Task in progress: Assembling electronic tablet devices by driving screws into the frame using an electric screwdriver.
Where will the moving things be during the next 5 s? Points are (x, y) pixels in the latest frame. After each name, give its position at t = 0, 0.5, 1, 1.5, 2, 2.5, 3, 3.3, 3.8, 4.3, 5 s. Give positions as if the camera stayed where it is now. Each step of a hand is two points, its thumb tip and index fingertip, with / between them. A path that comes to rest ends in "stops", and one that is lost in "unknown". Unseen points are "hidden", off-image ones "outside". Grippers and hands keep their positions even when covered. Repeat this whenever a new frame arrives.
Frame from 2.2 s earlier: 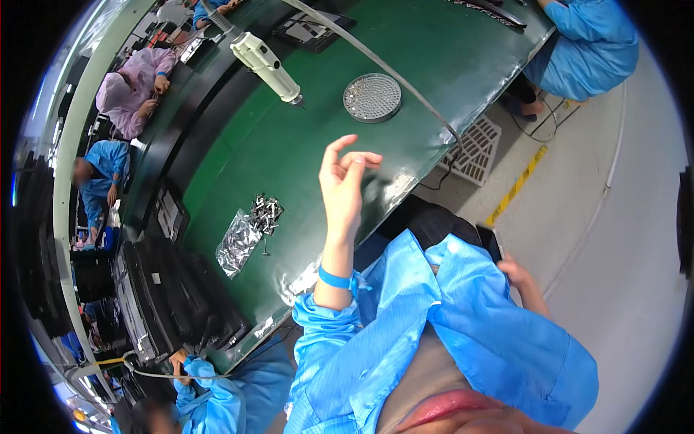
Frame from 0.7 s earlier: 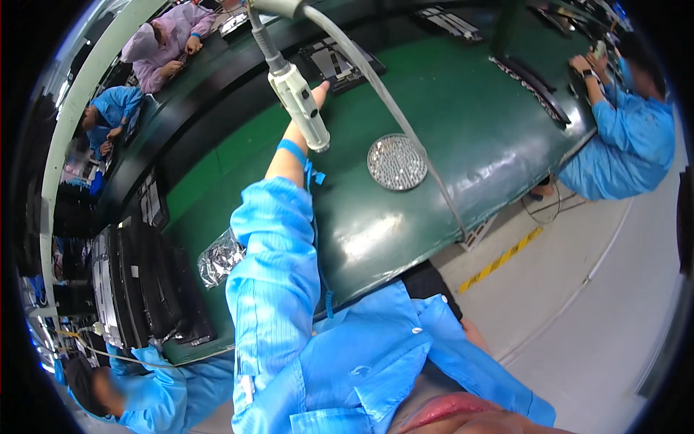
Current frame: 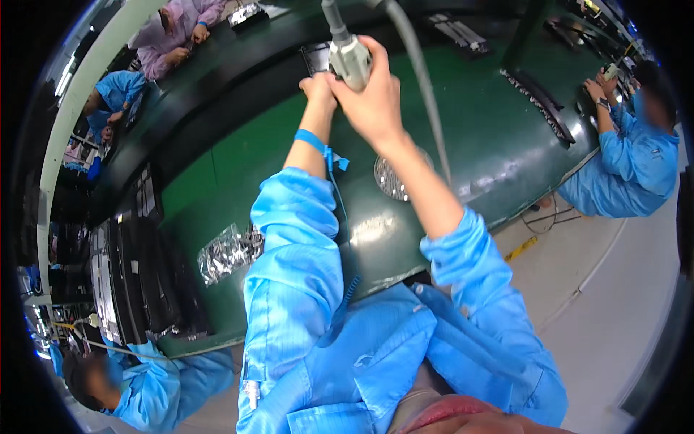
pale green electric screwdriver: (350, 61) (403, 111) (416, 120) (405, 125) (406, 128) (404, 133) (398, 129) (395, 128) (394, 128) (322, 111) (319, 95)
open black tablet frame: (321, 59) (315, 216) (325, 235) (322, 228) (320, 226) (318, 225) (315, 228) (316, 229) (300, 248) stops
left hand: (332, 70)/(327, 70) (285, 267)/(280, 249) (356, 293)/(296, 262) (355, 290)/(297, 262) unknown
right hand: (327, 79)/(363, 42) (377, 138)/(356, 103) (390, 130)/(392, 96) (381, 139)/(383, 105) (383, 141)/(389, 103) (393, 156)/(376, 121) (375, 140)/(379, 104) (370, 140)/(371, 112) (384, 121)/(385, 90) (309, 98)/(313, 59) (305, 69)/(310, 41)

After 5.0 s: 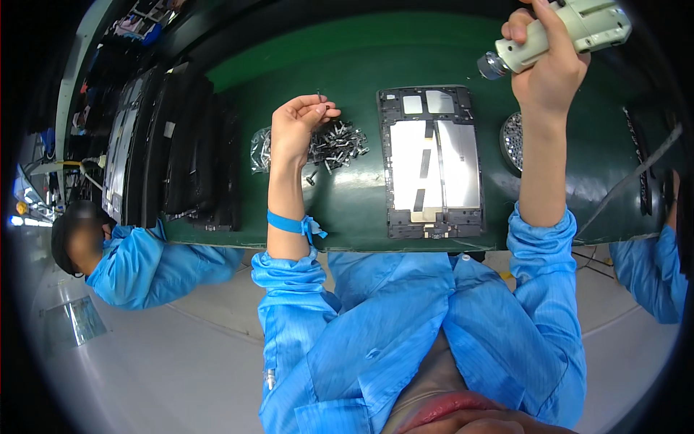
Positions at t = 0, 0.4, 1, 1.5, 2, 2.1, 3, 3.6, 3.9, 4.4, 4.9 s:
pale green electric screwdriver: (564, 33) (542, 34) (521, 36) (448, 46) (445, 56) (445, 55) (458, 53) (462, 54) (464, 54) stops
small flex cable part: (321, 98) (382, 90) (389, 93) (403, 122) (404, 122) (403, 122) (408, 122) stops
left hand: (321, 102)/(324, 97) (376, 91)/(378, 86) (383, 89)/(382, 88) (393, 125)/(393, 121) (391, 125)/(394, 122) (389, 126)/(394, 121) (402, 128)/(399, 120) (405, 128)/(399, 121) (406, 127)/(403, 121) stops
right hand: outside outside (477, 4)/outside (406, 57)/(412, 15) (399, 67)/(410, 25) (398, 66)/(409, 25) (408, 58)/(419, 20) unknown

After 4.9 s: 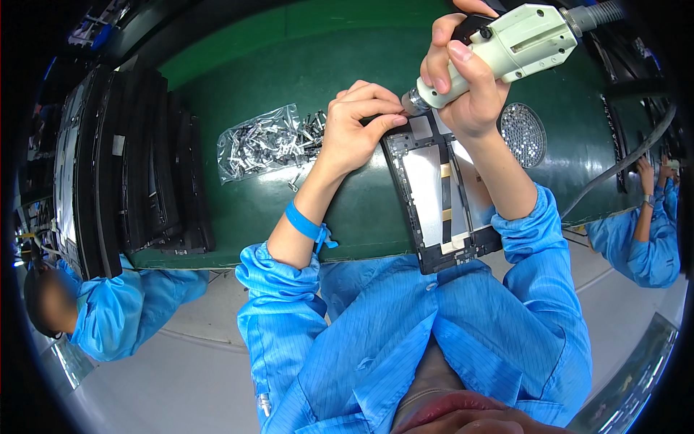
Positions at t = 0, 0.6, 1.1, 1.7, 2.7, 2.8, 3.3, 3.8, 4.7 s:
pale green electric screwdriver: (504, 52) (501, 52) (464, 59) (454, 63) (454, 61) (454, 61) (463, 56) (495, 57) (501, 59)
small flex cable part: (406, 113) (393, 114) (391, 115) (390, 115) (391, 114) (391, 114) (389, 114) (403, 111) (404, 112)
left hand: (402, 121)/(402, 114) (383, 110)/(383, 95) (380, 113)/(382, 111) (382, 116)/(380, 109) (383, 115)/(381, 110) (383, 115)/(381, 110) (378, 116)/(381, 111) (405, 128)/(396, 112) (403, 119)/(399, 111)
right hand: (454, 49)/outside (446, 50)/(454, 0) (414, 65)/(416, 18) (400, 71)/(401, 28) (404, 72)/(404, 24) (403, 73)/(402, 24) (414, 63)/(416, 15) (437, 54)/(458, 4) (450, 58)/(458, 6)

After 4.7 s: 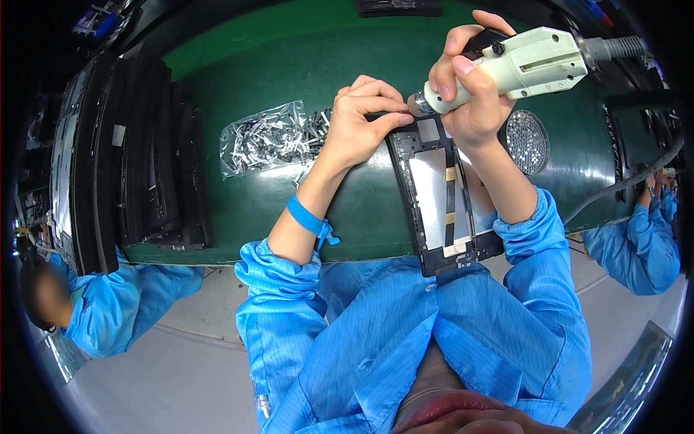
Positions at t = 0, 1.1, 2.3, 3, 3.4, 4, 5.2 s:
pale green electric screwdriver: (515, 68) (514, 69) (514, 67) (474, 67) (469, 68) (462, 70) (530, 28)
small flex cable part: (412, 114) (412, 115) (413, 114) (398, 118) (399, 117) (398, 117) hidden
left hand: (410, 121)/(407, 113) (412, 130)/(408, 115) (407, 123)/(402, 110) (389, 117)/(390, 114) (391, 117)/(389, 115) (391, 117)/(389, 114) (443, 237)/(415, 215)
right hand: (465, 63)/(475, 13) (458, 74)/(468, 12) (458, 71)/(469, 11) (423, 73)/(429, 23) unknown

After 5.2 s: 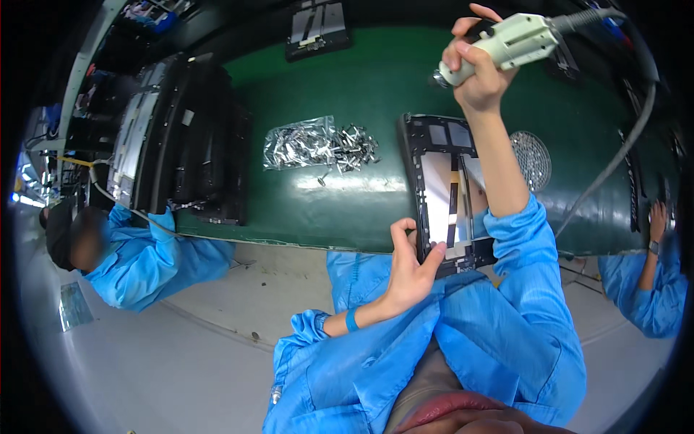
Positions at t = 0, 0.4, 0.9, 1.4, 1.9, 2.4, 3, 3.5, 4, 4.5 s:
pale green electric screwdriver: (504, 49) (600, 77) (614, 85) (614, 103) (572, 131) (568, 133) (564, 134) (564, 133) (566, 138) (584, 133)
open black tablet frame: (450, 193) (429, 30) (426, 17) stops
open black tablet frame: (318, 29) (318, 29) (307, 21) (343, 9) (462, 177) (459, 179) (459, 178) (458, 178) (450, 178) (452, 178)
left hand: (440, 239)/(418, 218) (405, 37)/(390, 34) (284, 45)/(262, 55) (296, 27)/(297, 30) (423, 215)/(392, 175) (398, 196)/(394, 178) (401, 196)/(397, 177) (403, 197)/(398, 178) (407, 198)/(402, 179) (370, 161)/(374, 154)
right hand: (465, 45)/(479, 6) (578, 54)/(594, 30) (591, 58)/(603, 34) (588, 71)/(606, 52) (542, 128)/(557, 98) unknown

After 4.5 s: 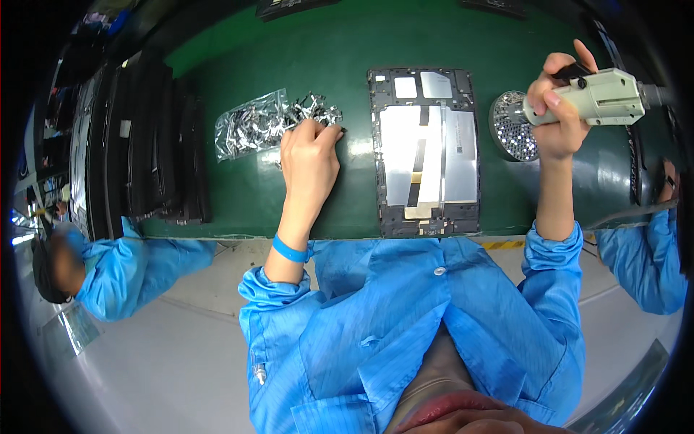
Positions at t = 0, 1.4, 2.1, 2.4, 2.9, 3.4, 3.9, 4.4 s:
pale green electric screwdriver: (591, 100) (543, 34) (547, 42) (546, 43) (547, 43) (543, 43) (547, 43) (532, 39)
small flex cable part: (342, 130) (376, 74) (426, 102) (425, 103) (425, 103) (423, 104) (397, 87) (378, 76)
left hand: (331, 137)/(334, 128) (368, 75)/(369, 69) (423, 111)/(418, 101) (423, 112)/(419, 99) (422, 111)/(418, 102) (419, 109)/(413, 102) (365, 68)/(367, 58) (369, 73)/(372, 68)
right hand: (551, 94)/(568, 38) (483, 35)/outside (484, 45)/outside (482, 45)/outside (483, 45)/outside (472, 47)/outside (479, 44)/outside (464, 48)/outside

